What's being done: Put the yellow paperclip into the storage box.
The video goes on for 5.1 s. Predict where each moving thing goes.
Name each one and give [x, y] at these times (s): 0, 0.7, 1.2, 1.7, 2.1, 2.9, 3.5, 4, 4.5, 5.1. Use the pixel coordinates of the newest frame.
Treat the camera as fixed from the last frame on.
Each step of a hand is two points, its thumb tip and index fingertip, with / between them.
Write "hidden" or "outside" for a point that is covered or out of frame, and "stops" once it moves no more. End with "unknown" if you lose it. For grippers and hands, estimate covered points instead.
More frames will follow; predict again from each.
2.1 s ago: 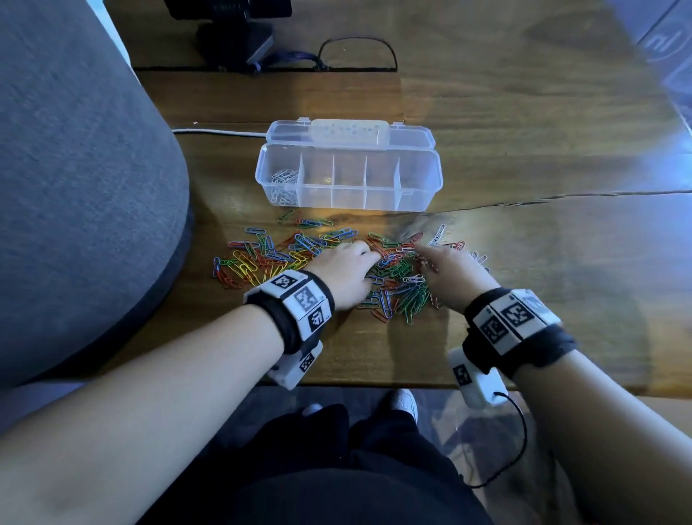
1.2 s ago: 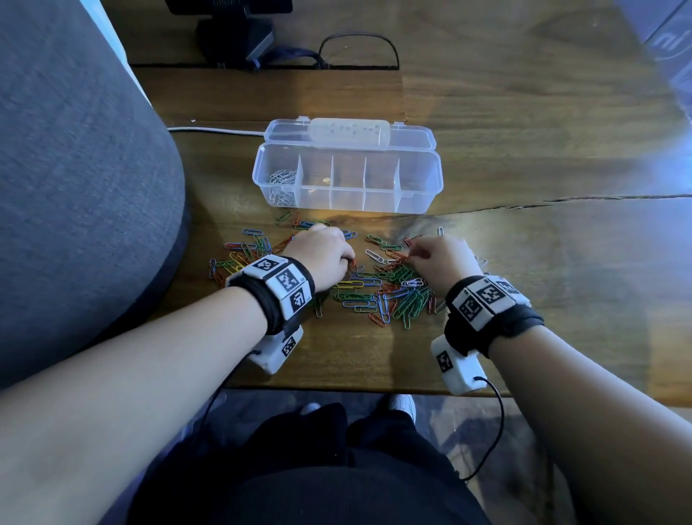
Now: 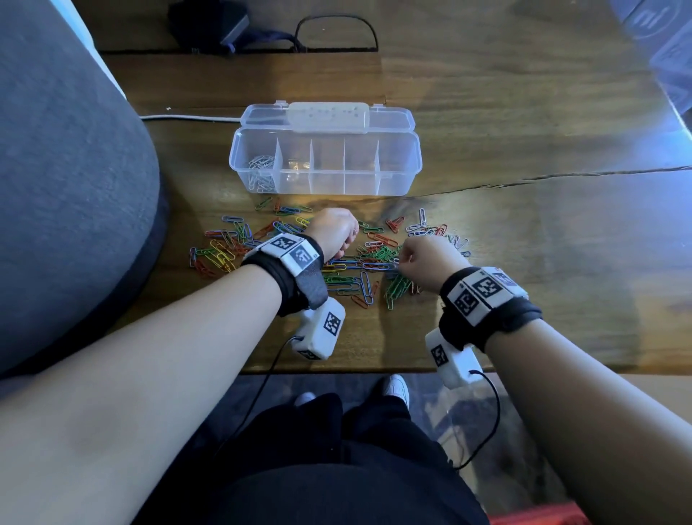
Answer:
bunch of white paperclips: hidden hidden hidden [373, 215] [377, 208] hidden hidden [233, 158] hidden hidden
bunch of white paperclips: hidden hidden hidden [473, 251] [469, 227] [461, 184] [462, 216] [326, 161] hidden hidden
left hand: [344, 233]/[353, 235] [359, 206]/[368, 216] [367, 239]/[364, 245] [366, 226]/[368, 216] [387, 197]/[387, 204] [408, 202]/[418, 202] [431, 189]/[436, 197] [234, 124]/[239, 133] [235, 111]/[241, 124] [349, 278]/[357, 269]
right hand: [406, 259]/[404, 263] [411, 252]/[411, 258] [401, 260]/[400, 265] [463, 243]/[474, 238] [448, 208]/[451, 215] [458, 188]/[469, 191] [460, 220]/[452, 208] [320, 131]/[309, 139] [303, 130]/[298, 131] [447, 281]/[439, 258]

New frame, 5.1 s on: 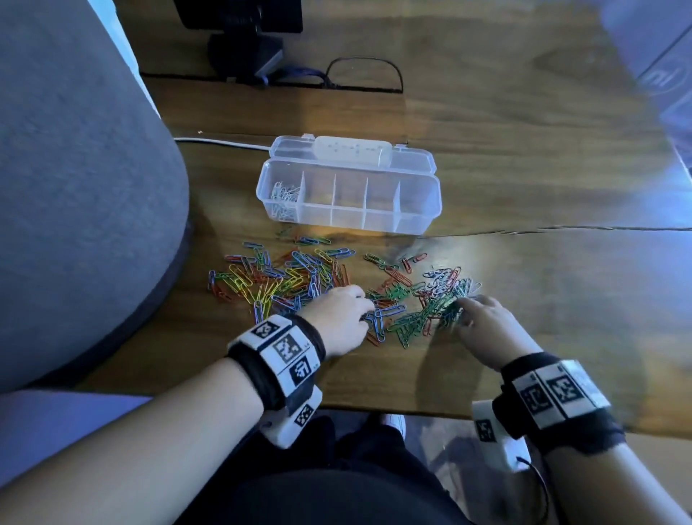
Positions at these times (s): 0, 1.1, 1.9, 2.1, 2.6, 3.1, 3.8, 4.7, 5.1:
bunch of white paperclips: hidden hidden hidden hidden hidden [426, 270] [394, 257] [395, 263] [395, 265]
left hand: [364, 315]/[371, 305] [280, 203]/[283, 206] [417, 280]/[437, 275] [407, 274]/[422, 281] [427, 274]/[433, 276] [420, 276]/[425, 276] [383, 268]/[402, 257] [422, 275]/[419, 277] [406, 268]/[415, 269]
right hand: [460, 325]/[452, 300] [460, 316]/[452, 309] [481, 305]/[464, 299] [483, 286]/[475, 277] [480, 287]/[473, 284] [489, 301]/[480, 286] [456, 316]/[464, 319] [471, 286]/[461, 285] [457, 271]/[452, 266]

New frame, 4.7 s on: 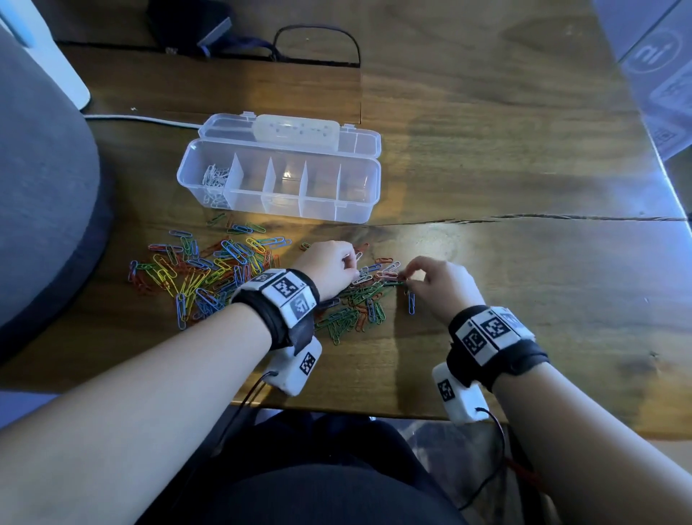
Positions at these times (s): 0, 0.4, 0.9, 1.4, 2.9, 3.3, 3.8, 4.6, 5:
bunch of white paperclips: [327, 254] [328, 256] [334, 249] [211, 239] hidden hidden hidden hidden hidden
bunch of white paperclips: hidden [392, 264] [363, 252] [327, 238] hidden hidden hidden hidden hidden
bunch of white paperclips: hidden hidden hidden hidden [398, 280] hidden hidden hidden [383, 274]
left hand: [358, 267]/[354, 269] [340, 259]/[350, 260] [329, 248]/[335, 254] [225, 220]/[236, 217] [330, 273]/[344, 272] [360, 275]/[358, 276] [345, 275]/[342, 275] [359, 254]/[358, 254] [349, 257]/[353, 265]
right hand: [412, 279]/[402, 277] [397, 262]/[395, 257] [394, 272]/[403, 275] [315, 242]/[307, 225] [408, 282]/[398, 278] [396, 279]/[392, 271] [401, 276]/[396, 269] [383, 286]/[381, 283] [387, 285]/[399, 287]

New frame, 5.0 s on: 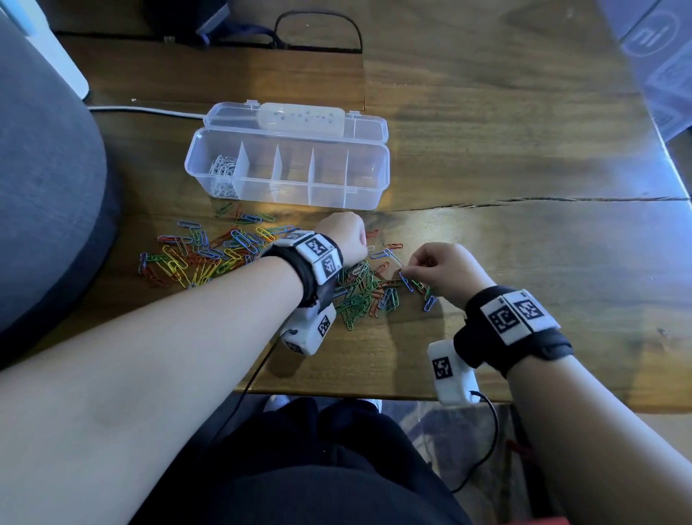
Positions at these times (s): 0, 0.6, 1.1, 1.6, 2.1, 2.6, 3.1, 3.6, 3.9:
bunch of white paperclips: [395, 259] hidden hidden hidden hidden [365, 249] [334, 218] hidden hidden
left hand: [359, 244]/[364, 252] [305, 242]/[308, 232] [332, 256]/[319, 264] [323, 257]/[321, 263] [321, 259]/[316, 262] [291, 239]/[290, 247] [171, 174]/[165, 182] [191, 109]/[195, 136] [161, 214]/[180, 209]
right hand: [399, 270]/[411, 272] [377, 250]/[378, 256] [365, 265]/[357, 269] [370, 266]/[373, 265] [378, 264]/[378, 271] [365, 258]/[374, 260] [319, 198]/[311, 200] [224, 117]/[214, 115] [249, 201]/[246, 200]

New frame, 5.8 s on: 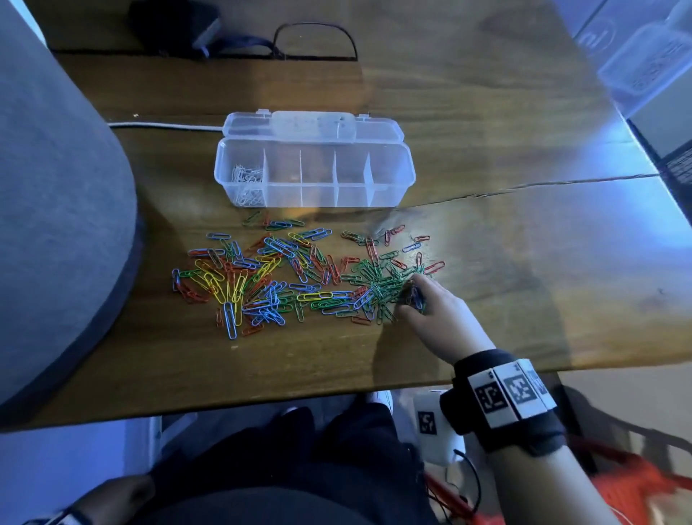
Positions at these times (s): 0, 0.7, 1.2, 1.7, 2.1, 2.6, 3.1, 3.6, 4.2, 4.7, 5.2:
bunch of yellow paperclips: hidden hidden hidden hidden hidden hidden [217, 278] [221, 274] [204, 281] [222, 273] [194, 271]
bunch of yellow paperclips: hidden hidden hidden hidden hidden hidden hidden [294, 259] [288, 251] [282, 242] [289, 205]
blue paperclip: [230, 320] [230, 320] [230, 320] [214, 322] [219, 315] [210, 324] stops
right hand: [403, 306]/[410, 282] [352, 334]/[342, 324] [279, 349]/[253, 304] [288, 325]/[271, 299] [271, 299]/[267, 278] [273, 263]/[257, 255] [280, 252]/[276, 254] [286, 243]/[275, 245] [268, 266]/[266, 267] [277, 245]/[272, 244] [278, 265]/[271, 264]

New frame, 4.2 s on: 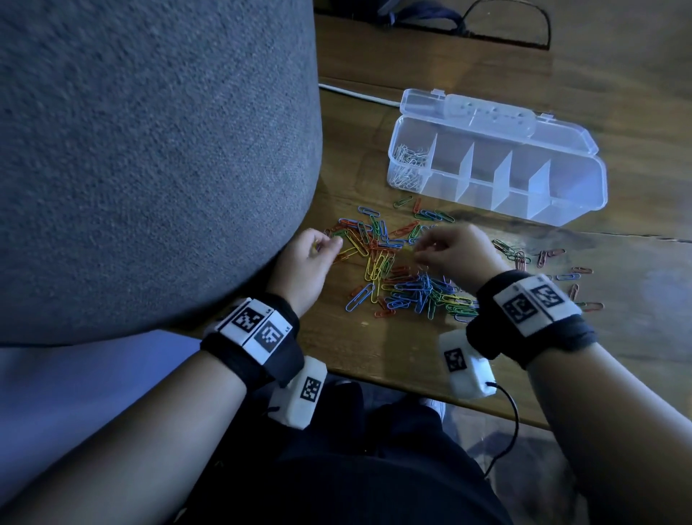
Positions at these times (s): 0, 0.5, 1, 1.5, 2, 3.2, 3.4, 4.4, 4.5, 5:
bunch of yellow paperclips: [345, 251] [357, 247] [340, 239] [391, 192] [447, 140] [445, 159] stops
bunch of yellow paperclips: [446, 247] [450, 238] [461, 201] [471, 167] [481, 137] [438, 172] stops
left hand: [336, 236]/[334, 249] [348, 239]/[347, 247] [354, 235]/[358, 234] [373, 194]/[383, 199] [456, 85]/[463, 134] [346, 250]/[352, 238] [349, 249]/[352, 244] [343, 243]/[345, 235] [345, 247]/[349, 240] [377, 260]/[364, 259]
right hand: [413, 254]/[413, 255] [452, 241]/[446, 239] [419, 255]/[409, 252] [454, 224]/[454, 235] [490, 117]/[482, 121] [454, 235]/[450, 235] [480, 223]/[476, 213] [464, 236]/[467, 240] [467, 225]/[459, 224] [453, 228]/[452, 236]

